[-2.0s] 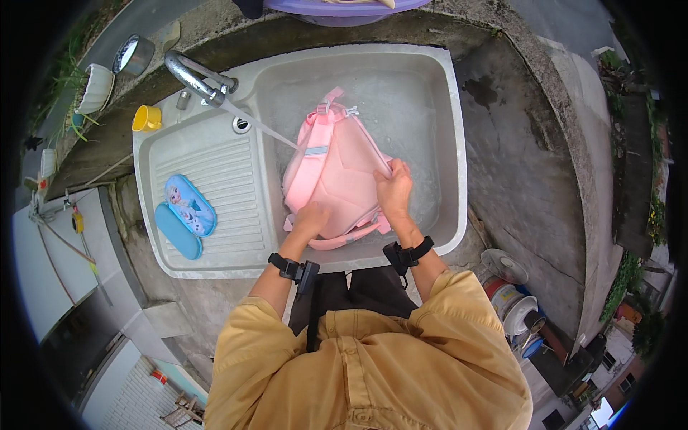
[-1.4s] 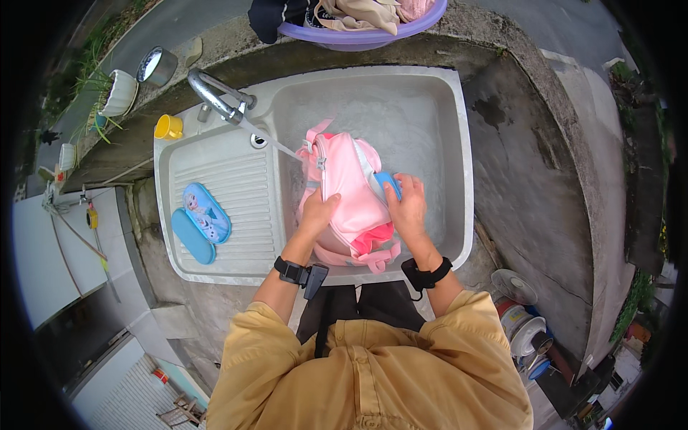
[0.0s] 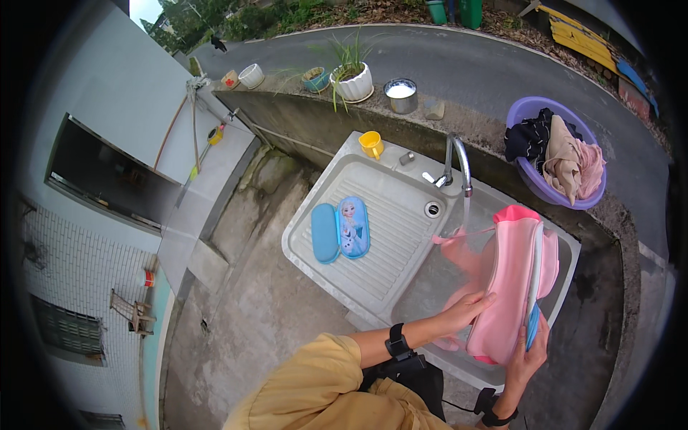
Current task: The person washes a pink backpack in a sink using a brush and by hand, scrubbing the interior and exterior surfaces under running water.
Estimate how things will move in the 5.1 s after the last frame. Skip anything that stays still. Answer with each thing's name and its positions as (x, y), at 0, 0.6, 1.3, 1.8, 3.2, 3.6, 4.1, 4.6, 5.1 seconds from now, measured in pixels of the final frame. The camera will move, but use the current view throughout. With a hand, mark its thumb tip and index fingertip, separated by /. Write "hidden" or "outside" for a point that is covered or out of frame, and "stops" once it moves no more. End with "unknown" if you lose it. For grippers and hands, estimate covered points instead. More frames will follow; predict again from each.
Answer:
pink backpack: (507, 285) (480, 294) (474, 295) (468, 295) (466, 292) (465, 290) (458, 291) (457, 294) (464, 296)
left hand: (493, 299)/(498, 299) (468, 281)/(467, 300) (448, 301)/(429, 283) (447, 329)/(452, 308) (437, 224)/(435, 214) (485, 304)/(483, 295) (489, 299)/(483, 303) (482, 299)/(482, 304) (470, 304)/(474, 295)
right hand: (526, 328)/(534, 313) (481, 315)/(491, 302) (472, 322)/(494, 299) (491, 313)/(509, 300) (501, 326)/(513, 324) (496, 324)/(508, 320) (472, 322)/(495, 308) (470, 322)/(499, 309) (499, 327)/(513, 305)

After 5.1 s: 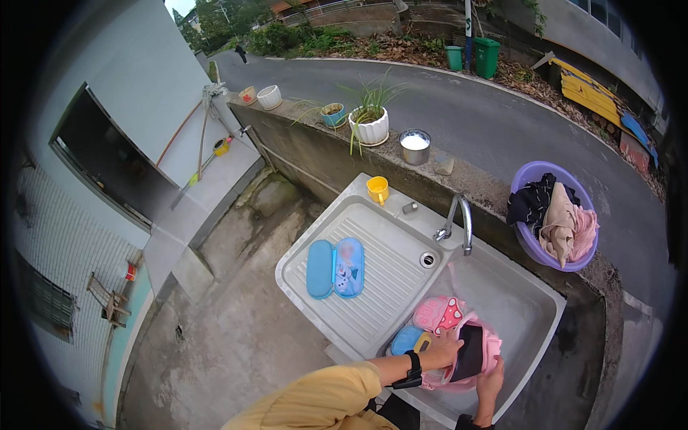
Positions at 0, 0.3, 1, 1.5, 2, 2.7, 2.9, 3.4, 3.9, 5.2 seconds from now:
pink backpack: (449, 344) (444, 341) (442, 340) (440, 341) (438, 337) (443, 330) (440, 326) (436, 331) (446, 330) (467, 341)
left hand: (454, 352)/(459, 344) (443, 368)/(459, 351) (454, 370)/(462, 359) (455, 366)/(456, 363) (448, 348)/(452, 342) (460, 330)/(452, 332) (445, 319)/(442, 322) (442, 320)/(442, 321) (453, 312)/(452, 315) (431, 324)/(422, 324)
right hand: (480, 375)/(496, 355) (448, 383)/(469, 356) (452, 378)/(457, 375) (468, 371)/(477, 372) (464, 371)/(465, 372) (441, 347)/(451, 346) (456, 341)/(457, 340) (451, 360)/(446, 361) (448, 366)/(443, 362) (498, 369)/(514, 366)

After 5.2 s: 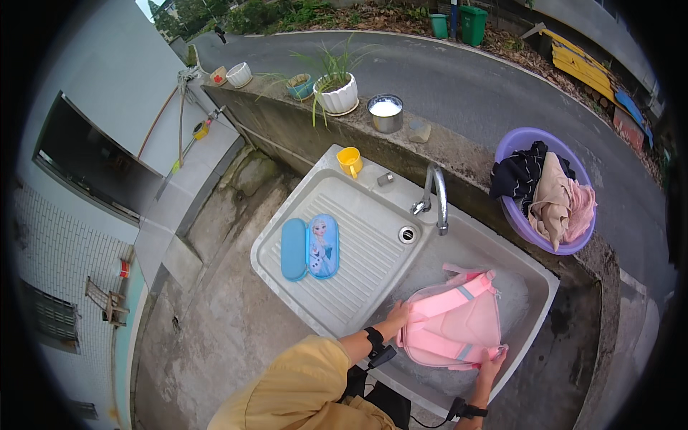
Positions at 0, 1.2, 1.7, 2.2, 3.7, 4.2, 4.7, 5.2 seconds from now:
pink backpack: (454, 320) (447, 317) (446, 318) (449, 317) (457, 327) (458, 319) (446, 311) (443, 311)
left hand: (414, 304)/(406, 303) (418, 330)/(421, 310) (407, 311)/(395, 298) (431, 312)/(425, 303) (449, 320)/(443, 298) (453, 318)/(442, 292) (434, 316)/(430, 287) (437, 315)/(423, 296)
right hand: (487, 351)/(504, 347) (448, 343)/(460, 330) (453, 341)/(463, 329) (410, 342)/(426, 326) (491, 346)/(492, 340) (439, 361)/(456, 335) (423, 348)/(441, 332) (429, 346)/(437, 344)

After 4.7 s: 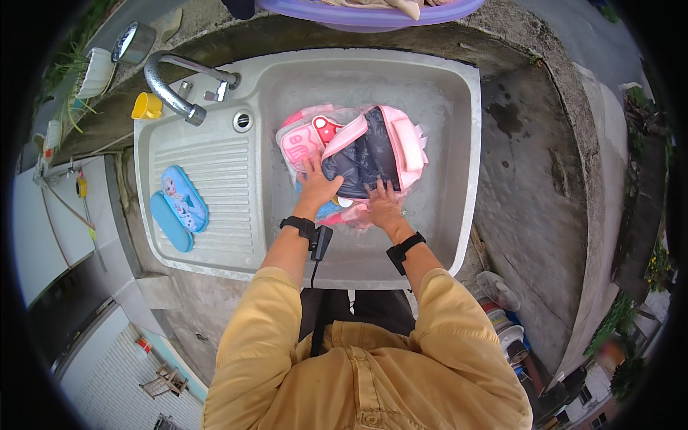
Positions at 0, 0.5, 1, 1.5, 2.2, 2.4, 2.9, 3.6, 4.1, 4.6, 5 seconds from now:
pink backpack: (353, 163) (352, 164) (357, 161) (375, 153) (384, 158) (373, 159) (367, 165) (363, 185) (368, 225) (370, 224) (358, 183)
left hand: (340, 178)/(315, 150) (345, 174)/(320, 161) (312, 181)/(313, 187) (313, 166)/(299, 172) (326, 172)/(324, 171) (314, 175)/(304, 177) (312, 178)/(313, 176) (313, 205)/(310, 199) (311, 214)/(304, 208) (293, 190)/(290, 182) (294, 171)/(291, 159)
right hand: (356, 216)/(366, 186) (360, 210)/(371, 201) (407, 173)/(404, 178) (367, 221)/(370, 190) (381, 207)/(380, 195) (379, 211)/(374, 195) (400, 215)/(388, 201) (410, 235)/(402, 223) (426, 254)/(416, 234) (436, 238)/(430, 215) (424, 214)/(418, 195)

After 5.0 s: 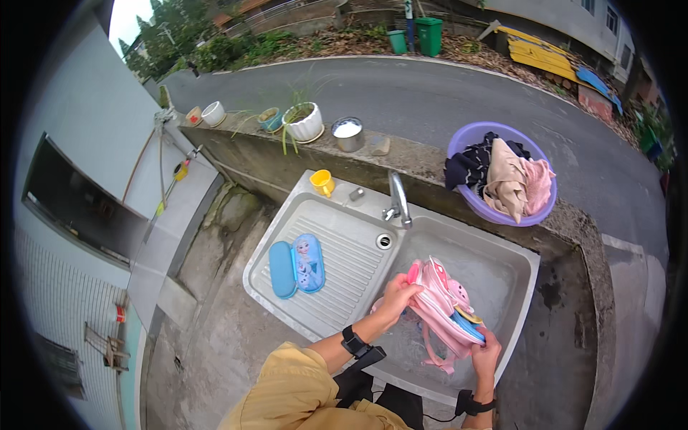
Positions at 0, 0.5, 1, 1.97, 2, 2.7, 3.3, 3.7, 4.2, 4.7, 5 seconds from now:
pink backpack: (445, 310) (428, 312) (432, 306) (434, 315) (435, 316) (409, 324) (418, 324) (415, 321) (434, 326) (427, 327) (399, 311)
left hand: (415, 288)/(412, 282) (388, 311)/(383, 308) (401, 308)/(392, 283) (446, 308)/(427, 317) (447, 310)/(428, 317) (393, 329)/(400, 313) (416, 334)/(411, 310) (416, 324)/(414, 313) (427, 314)/(422, 312) (396, 308)/(391, 306) (382, 297)/(374, 296)
right hand: (477, 342)/(476, 329) (438, 358)/(439, 346) (471, 320)/(486, 304) (439, 330)/(447, 326) (435, 332)/(441, 327) (429, 348)/(442, 319) (439, 346)/(445, 325) (455, 346)/(465, 342) (491, 348)/(494, 347) (469, 338)/(476, 335) (410, 324)/(424, 320)

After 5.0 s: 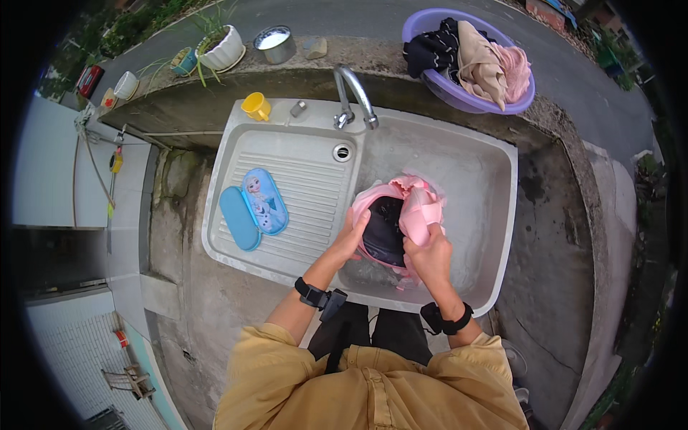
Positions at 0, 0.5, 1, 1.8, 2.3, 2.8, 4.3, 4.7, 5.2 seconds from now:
pink backpack: (398, 224) (402, 235) (402, 238) (411, 239) (410, 233) (410, 234) (397, 213) (426, 213) (426, 228)
left hand: (376, 211)/(363, 210) (369, 233)/(360, 201) (374, 239)/(363, 210) (405, 268)/(401, 234) (412, 264)/(410, 230) (410, 258)/(403, 242) (402, 206)/(402, 204) (404, 197)/(407, 196) (396, 216)/(395, 218)
right hand: (416, 239)/(429, 232) (418, 243)/(421, 242) (430, 248)/(428, 249) (448, 250)/(456, 243) (437, 250)/(453, 239) (440, 250)/(444, 247) (411, 251)/(390, 254) (464, 246)/(462, 237) (466, 251)/(471, 247)

